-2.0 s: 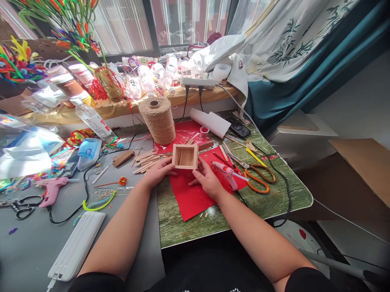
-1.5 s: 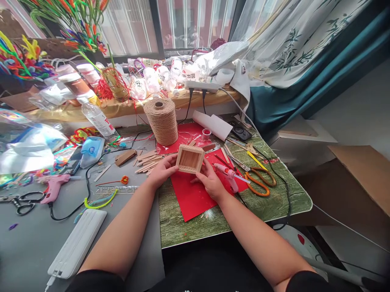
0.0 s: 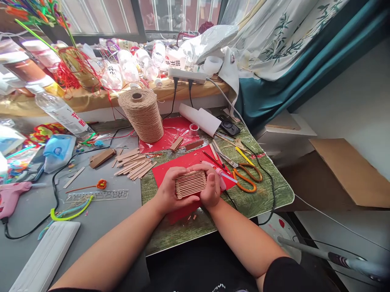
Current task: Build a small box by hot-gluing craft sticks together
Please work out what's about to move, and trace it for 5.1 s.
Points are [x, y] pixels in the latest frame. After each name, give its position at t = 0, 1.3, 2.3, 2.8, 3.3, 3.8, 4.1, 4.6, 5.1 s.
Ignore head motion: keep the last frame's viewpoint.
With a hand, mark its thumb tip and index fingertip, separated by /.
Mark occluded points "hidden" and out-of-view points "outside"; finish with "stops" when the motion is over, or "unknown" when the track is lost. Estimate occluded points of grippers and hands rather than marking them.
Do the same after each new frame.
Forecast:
small craft-stick box: [191, 184] [186, 179] [185, 177] [184, 177] [181, 176] [175, 176] [178, 179] [179, 180] [182, 178]
left hand: [198, 201]/[186, 173] [192, 200]/[185, 168] [178, 181]/[181, 181] [169, 177]/[171, 174] [171, 181]/[172, 181] [157, 166]/[158, 167] [177, 181]/[182, 175] [178, 181]/[179, 181] [185, 186]/[190, 180]
right hand: [211, 175]/[195, 171] [207, 173]/[191, 166] [198, 173]/[192, 167] [196, 172]/[190, 166] [181, 185]/[188, 162] [176, 187]/[184, 158] [175, 187]/[181, 166] [175, 186]/[183, 168] [177, 185]/[184, 166]

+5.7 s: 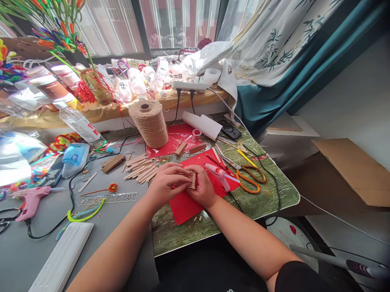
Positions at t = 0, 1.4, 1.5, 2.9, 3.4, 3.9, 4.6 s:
small craft-stick box: [186, 179] [169, 184] [168, 183] [167, 177] [166, 176] [167, 176] [169, 169]
left hand: [188, 183]/[192, 182] [168, 179]/[172, 161] [168, 177]/[172, 161] [162, 170]/[168, 161] [159, 170]/[167, 160] [161, 170]/[169, 160] [164, 162]/[161, 153]
right hand: [183, 184]/[187, 169] [185, 184]/[180, 179] [182, 188]/[176, 183] [184, 187]/[181, 188] [183, 185]/[178, 179] [179, 189]/[174, 189] [175, 197]/[182, 168]

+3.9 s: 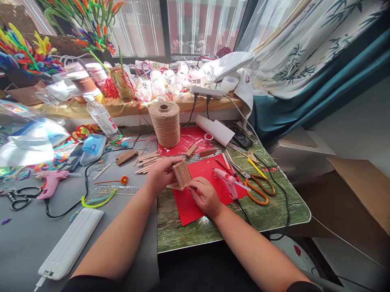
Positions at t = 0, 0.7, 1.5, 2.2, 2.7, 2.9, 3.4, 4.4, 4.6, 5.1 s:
small craft-stick box: [179, 175] [181, 168] [188, 171] [184, 183] [185, 183] [185, 182] [192, 177] [192, 185] [193, 179] [193, 180]
left hand: [174, 169]/[182, 160] [178, 161]/[175, 152] [183, 191]/[184, 156] [168, 179]/[181, 169] [170, 180]/[180, 170] [170, 178]/[180, 170] [186, 185]/[188, 159] [191, 201]/[194, 176] [191, 195]/[190, 171] [188, 199]/[188, 169]
right hand: [190, 189]/[185, 189] [186, 196]/[195, 169] [194, 183]/[203, 166] [186, 202]/[193, 175] [187, 200]/[193, 173] [186, 200]/[194, 174] [192, 190]/[201, 169] [188, 198]/[198, 177] [187, 193]/[207, 165] [194, 197]/[205, 171]

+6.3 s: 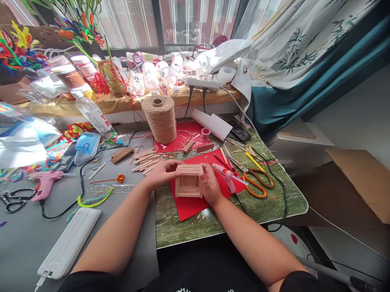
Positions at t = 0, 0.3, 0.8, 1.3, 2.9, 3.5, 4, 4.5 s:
small craft-stick box: [190, 180] [190, 181] [171, 168] [174, 168] [174, 185] stops
wooden craft stick: hidden hidden hidden hidden hidden [168, 156] [175, 162] [173, 157]
left hand: [183, 173]/[186, 166] [185, 170]/[186, 168] [169, 152]/[177, 161] [165, 153]/[178, 162] [141, 168]/[141, 166] [166, 161]/[166, 163] [172, 168]/[171, 168] [171, 161]/[172, 163]
right hand: [200, 174]/[198, 168] [201, 170]/[199, 169] [188, 187]/[193, 162] [193, 174]/[195, 168] [210, 207]/[207, 201] [222, 183]/[228, 173] [217, 180]/[215, 171] [223, 177]/[224, 177]

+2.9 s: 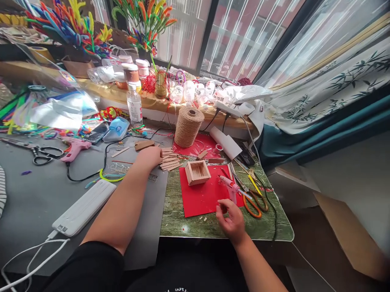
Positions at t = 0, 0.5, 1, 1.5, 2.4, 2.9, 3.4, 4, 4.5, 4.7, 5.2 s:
light pink patterned hot glue gun: [230, 186] [231, 186] [232, 185] [234, 185] [231, 185] [215, 176] [223, 180] [234, 185] [233, 190] [228, 189] [214, 180]
wooden craft stick: hidden [192, 156] [195, 163] [194, 159] [194, 157] [195, 163] [195, 166] [196, 163] [202, 173] stops
left hand: [161, 160]/[161, 159] [190, 159]/[188, 161] [192, 167]/[190, 168] [193, 161]/[191, 163] [192, 158]/[191, 164] [195, 164]/[191, 168] [194, 165]/[190, 167] [194, 166]/[189, 170] [198, 174]/[193, 174] stops
right hand: [218, 208]/[217, 202] [231, 192]/[236, 185] [228, 188]/[226, 181] [232, 187]/[230, 188] [223, 187]/[222, 188] [207, 179]/[207, 183] unknown

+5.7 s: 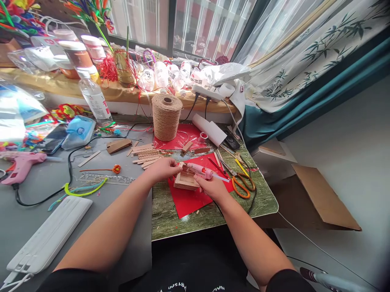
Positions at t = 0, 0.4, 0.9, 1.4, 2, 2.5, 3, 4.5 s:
light pink patterned hot glue gun: [200, 172] [201, 172] [200, 171] [224, 170] stops
left hand: [184, 170]/[176, 173] [183, 169]/[177, 174] [184, 171]/[176, 174] [183, 171]/[177, 174] [184, 169]/[176, 175] [182, 186]/[186, 156] stops
right hand: [194, 177]/[194, 175] [194, 177]/[194, 178] [193, 177]/[193, 175] [218, 171]/[217, 172] stops

